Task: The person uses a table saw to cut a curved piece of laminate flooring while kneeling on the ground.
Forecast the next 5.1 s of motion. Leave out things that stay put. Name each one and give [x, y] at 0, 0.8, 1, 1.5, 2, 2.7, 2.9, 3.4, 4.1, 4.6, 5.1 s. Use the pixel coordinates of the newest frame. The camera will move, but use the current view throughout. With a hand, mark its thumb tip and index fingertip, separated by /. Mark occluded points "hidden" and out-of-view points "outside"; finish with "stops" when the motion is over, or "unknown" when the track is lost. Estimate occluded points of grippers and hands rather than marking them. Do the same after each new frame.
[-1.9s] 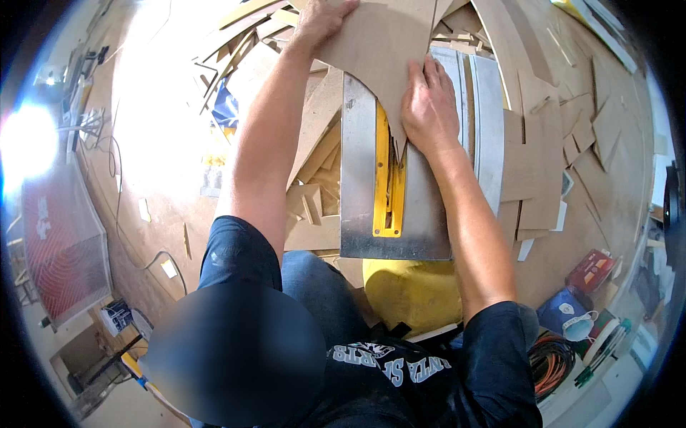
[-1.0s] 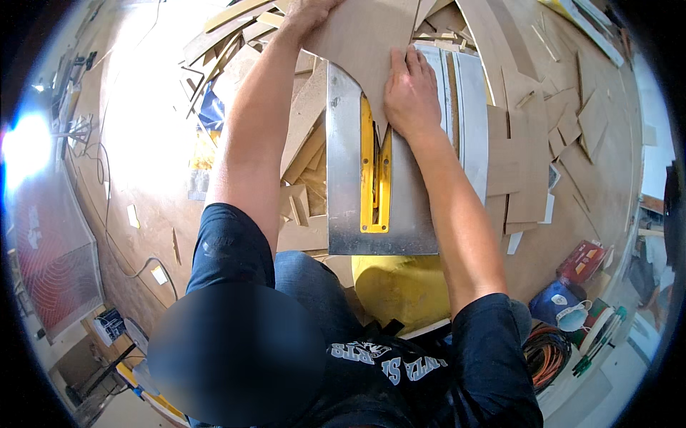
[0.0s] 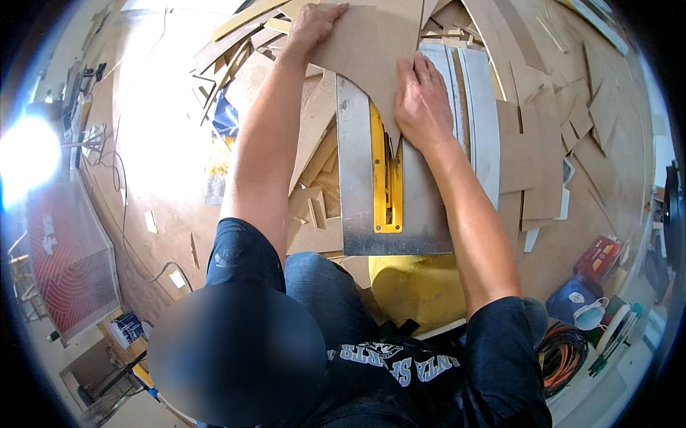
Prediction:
curved-cut laminate plank: [374, 37] [381, 45] [379, 45] [378, 48] [381, 50] [380, 49] [381, 48] [375, 44] stops
left hand: [336, 15]/[342, 8] [357, 15]/[332, 28] [352, 14]/[327, 28] [352, 17]/[327, 29] [357, 19]/[326, 32] [349, 15]/[331, 14] [354, 11]/[324, 19] [348, 8]/[321, 17] [351, 5]/[328, 12] [351, 7]/[327, 15] [346, 12]/[327, 15]
right hand: [407, 85]/[407, 59] [416, 94]/[414, 68] [414, 94]/[413, 68] [413, 99]/[412, 72] [417, 101]/[415, 76] [417, 95]/[415, 72] [417, 95]/[416, 71] [413, 89]/[410, 66] [410, 84]/[410, 59] [413, 88]/[412, 62] [413, 89]/[409, 64]

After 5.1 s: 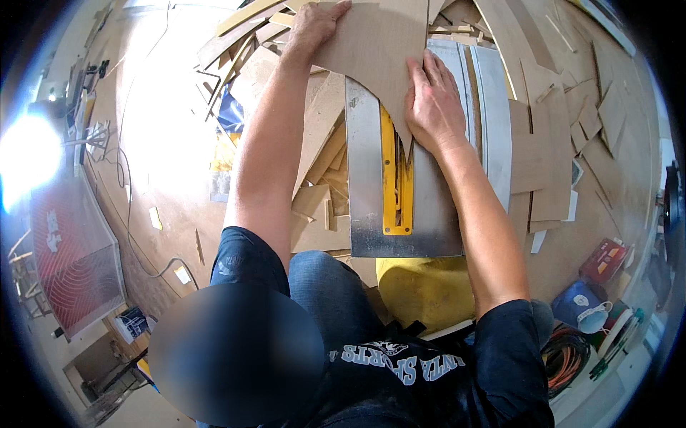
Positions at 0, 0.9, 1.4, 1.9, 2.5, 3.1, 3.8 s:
curved-cut laminate plank: [378, 37] [378, 43] [382, 46] [385, 50] [383, 50] [385, 53] [387, 56]
left hand: [349, 5]/[329, 9] [346, 7]/[315, 14] [352, 9]/[323, 16] [355, 15]/[330, 28] [352, 18]/[329, 31] [355, 21]/[331, 34] [359, 24]/[332, 33]
right hand: [420, 85]/[415, 59] [421, 91]/[415, 65] [426, 97]/[420, 69] [430, 100]/[423, 72] [429, 103]/[422, 74] [431, 106]/[426, 79] [435, 109]/[430, 83]

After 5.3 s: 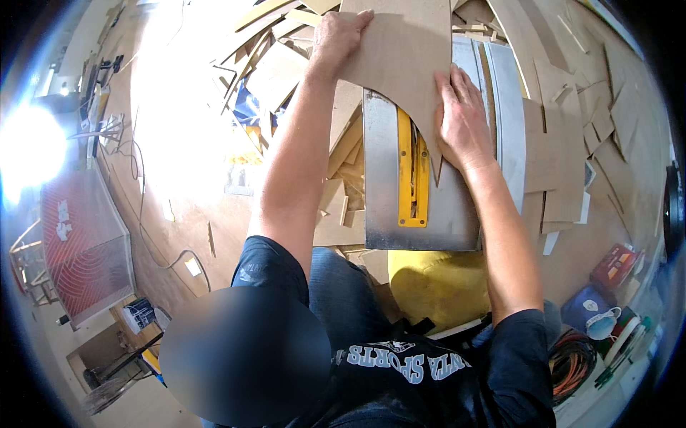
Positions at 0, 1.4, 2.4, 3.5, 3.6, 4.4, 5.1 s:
curved-cut laminate plank: [400, 47] [393, 36] [388, 24] [394, 36] stops
left hand: [372, 16]/[350, 30] outside/[355, 11] [363, 3]/[356, 1] outside/[358, 2] outside/[356, 1] [365, 6]/[363, 5] outside/[348, 10]
right hand: [448, 99]/[442, 74] [442, 81]/[431, 59] [427, 66]/[424, 43] [436, 75]/[430, 50] [435, 75]/[429, 49] [435, 79]/[430, 54] [437, 83]/[431, 58]

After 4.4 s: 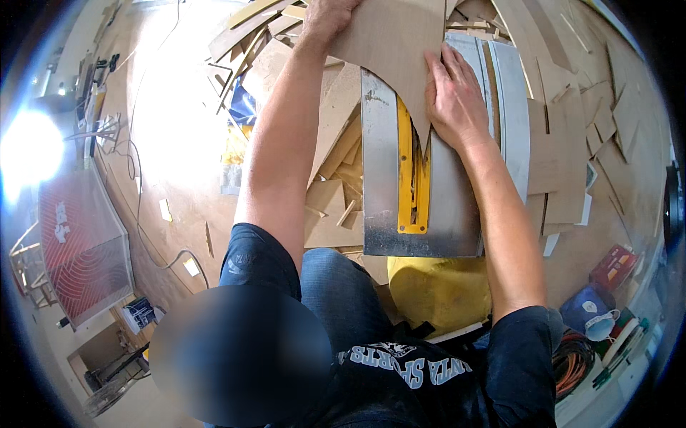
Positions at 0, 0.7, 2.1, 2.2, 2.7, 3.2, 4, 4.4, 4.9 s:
left hand: [363, 2]/[361, 0] outside/[346, 5] outside/[340, 3] outside/[337, 3] outside outside outside outside outside/[354, 1]

